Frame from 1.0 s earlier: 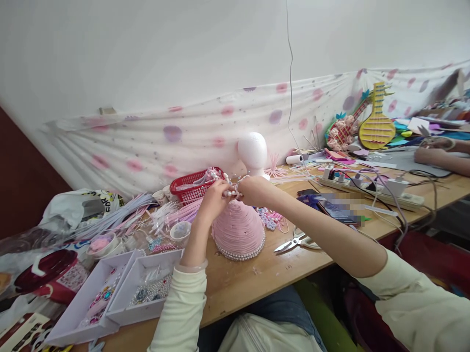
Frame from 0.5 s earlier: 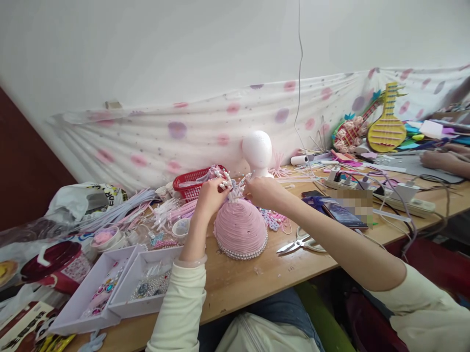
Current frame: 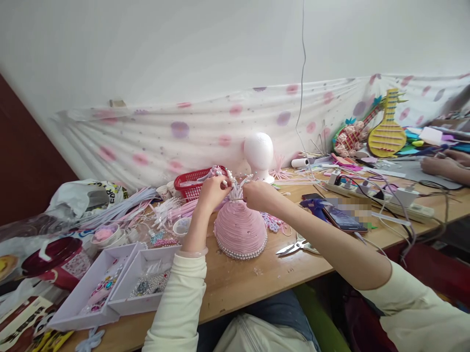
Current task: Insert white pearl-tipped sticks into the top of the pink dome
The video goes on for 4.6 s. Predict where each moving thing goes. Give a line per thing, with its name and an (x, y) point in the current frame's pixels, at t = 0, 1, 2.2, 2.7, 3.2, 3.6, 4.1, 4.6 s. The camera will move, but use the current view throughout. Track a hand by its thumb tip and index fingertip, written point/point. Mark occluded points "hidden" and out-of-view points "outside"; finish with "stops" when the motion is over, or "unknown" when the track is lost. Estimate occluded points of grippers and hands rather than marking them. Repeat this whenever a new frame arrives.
left hand: (230, 188)/(232, 186) (229, 184)/(232, 183) (224, 184)/(227, 182) (224, 183)/(226, 180) (224, 183)/(227, 180) (223, 184)/(226, 169) (222, 181)/(227, 175) (224, 179)/(229, 175)
right hand: (250, 198)/(246, 198) (251, 199)/(249, 203) (252, 199)/(250, 203) (251, 203)/(250, 211) (250, 200)/(250, 206) (251, 199)/(246, 203) (253, 205)/(249, 209) (253, 199)/(249, 205)

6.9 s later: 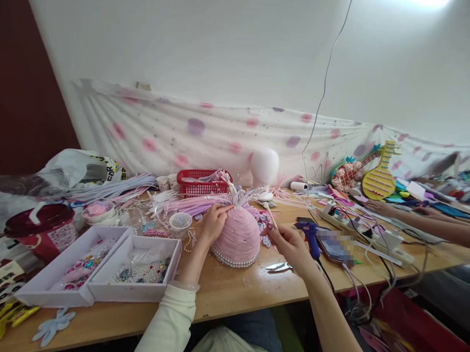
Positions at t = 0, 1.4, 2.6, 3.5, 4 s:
thin wooden stick: (275, 224) (291, 243) (292, 249) (290, 249) (288, 254)
left hand: (222, 211)/(232, 206) (229, 214)/(232, 206) (229, 214)/(231, 206) (236, 216)/(233, 206) (238, 217)/(233, 205)
right hand: (267, 224)/(262, 235) (291, 225)/(279, 234) (280, 236)/(273, 249) (279, 238)/(271, 250) (277, 239)/(270, 252)

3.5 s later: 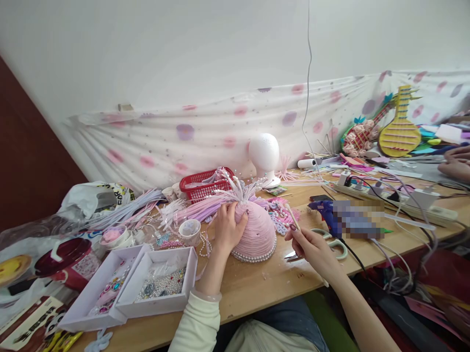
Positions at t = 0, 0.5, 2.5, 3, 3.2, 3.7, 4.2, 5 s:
thin wooden stick: (303, 238) (303, 242) (288, 220) stops
bunch of white pearl-tipped sticks: hidden hidden hidden (148, 153) (172, 171) (267, 224) (233, 249) (224, 261)
left hand: (243, 213)/(238, 204) (245, 213)/(239, 203) (161, 210)/(162, 210) (145, 168)/(146, 168) (182, 192)/(176, 192) (250, 249)/(245, 243) (244, 247)/(243, 246) (246, 253)/(247, 251)
right hand: (291, 227)/(287, 240) (289, 229)/(286, 243) (281, 204)/(280, 204) (286, 205)/(293, 214) (287, 202)/(283, 221) (264, 231)/(259, 245) (257, 256)/(262, 273) (253, 254)/(253, 262)

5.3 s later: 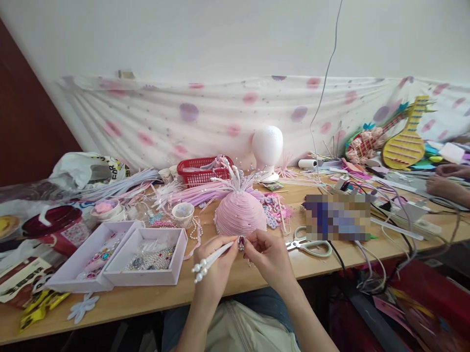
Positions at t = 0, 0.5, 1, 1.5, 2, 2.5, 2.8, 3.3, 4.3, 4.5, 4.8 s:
blue hot glue gun: (318, 211) (318, 211) (318, 211) (318, 211) (318, 210) (308, 224) (294, 241) (290, 242) (288, 240) (286, 241) (287, 247)
bunch of white pearl-tipped sticks: (215, 256) (217, 257) (219, 240) (213, 215) (216, 234) (215, 236) (212, 238) stops
left hand: (235, 240)/(240, 239) (238, 239)/(244, 238) (240, 234)/(239, 231) (227, 216)/(222, 212) (229, 231)/(225, 229) (225, 233)/(225, 233) (221, 235)/(222, 237) stops
right hand: (242, 239)/(244, 249) (246, 238)/(248, 251) (250, 235)/(252, 247) (302, 232)/(301, 232) (307, 210)/(317, 217) unknown

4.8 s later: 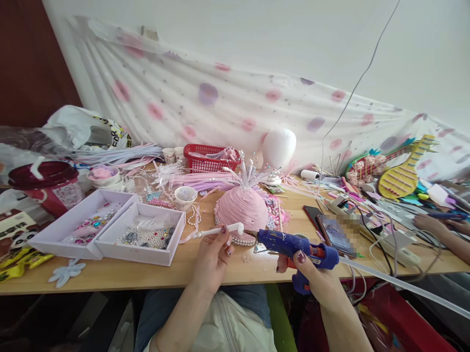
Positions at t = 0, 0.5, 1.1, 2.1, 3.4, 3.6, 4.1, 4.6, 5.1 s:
blue hot glue gun: (298, 251) (319, 238) (312, 215) (307, 216) stops
bunch of white pearl-tipped sticks: (216, 231) (214, 231) (217, 223) (199, 198) (230, 165) (232, 165) (233, 168) (233, 170) (232, 173)
left hand: (229, 229)/(225, 230) (229, 231)/(223, 232) (229, 224)/(223, 228) (211, 196)/(209, 203) (235, 175)/(241, 175) (236, 175)/(242, 175) (236, 178)/(242, 177) (235, 179)/(241, 179) (234, 179)/(239, 180)
right hand: (292, 249)/(283, 269) (304, 228)/(296, 241) (305, 219)/(311, 230) (222, 175)/(223, 174) (239, 165)/(243, 165) (239, 165)/(243, 165) (240, 165)/(243, 166) (236, 165)/(234, 162) (304, 214)/(303, 222)

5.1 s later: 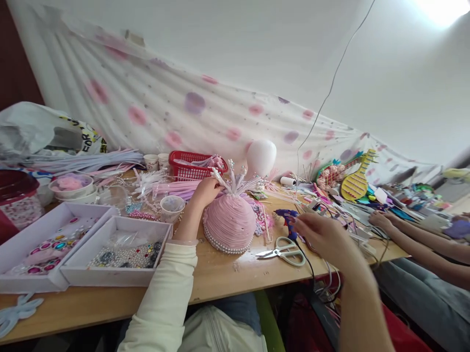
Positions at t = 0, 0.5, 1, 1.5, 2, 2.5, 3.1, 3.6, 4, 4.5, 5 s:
thin wooden stick: (266, 223) (265, 217) (299, 204) (303, 195) (283, 203) (271, 201) (270, 204) (271, 202) (271, 203) (267, 209) (265, 212)
right hand: (288, 217)/(288, 225) (271, 217)/(265, 215) (291, 203)/(285, 197) (302, 196)/(301, 191) (261, 186)/(256, 202) (251, 185)/(246, 200) (252, 191)/(249, 206) (255, 188)/(247, 197) (254, 191)/(247, 201) (256, 190)/(246, 202) (253, 197)/(254, 210)

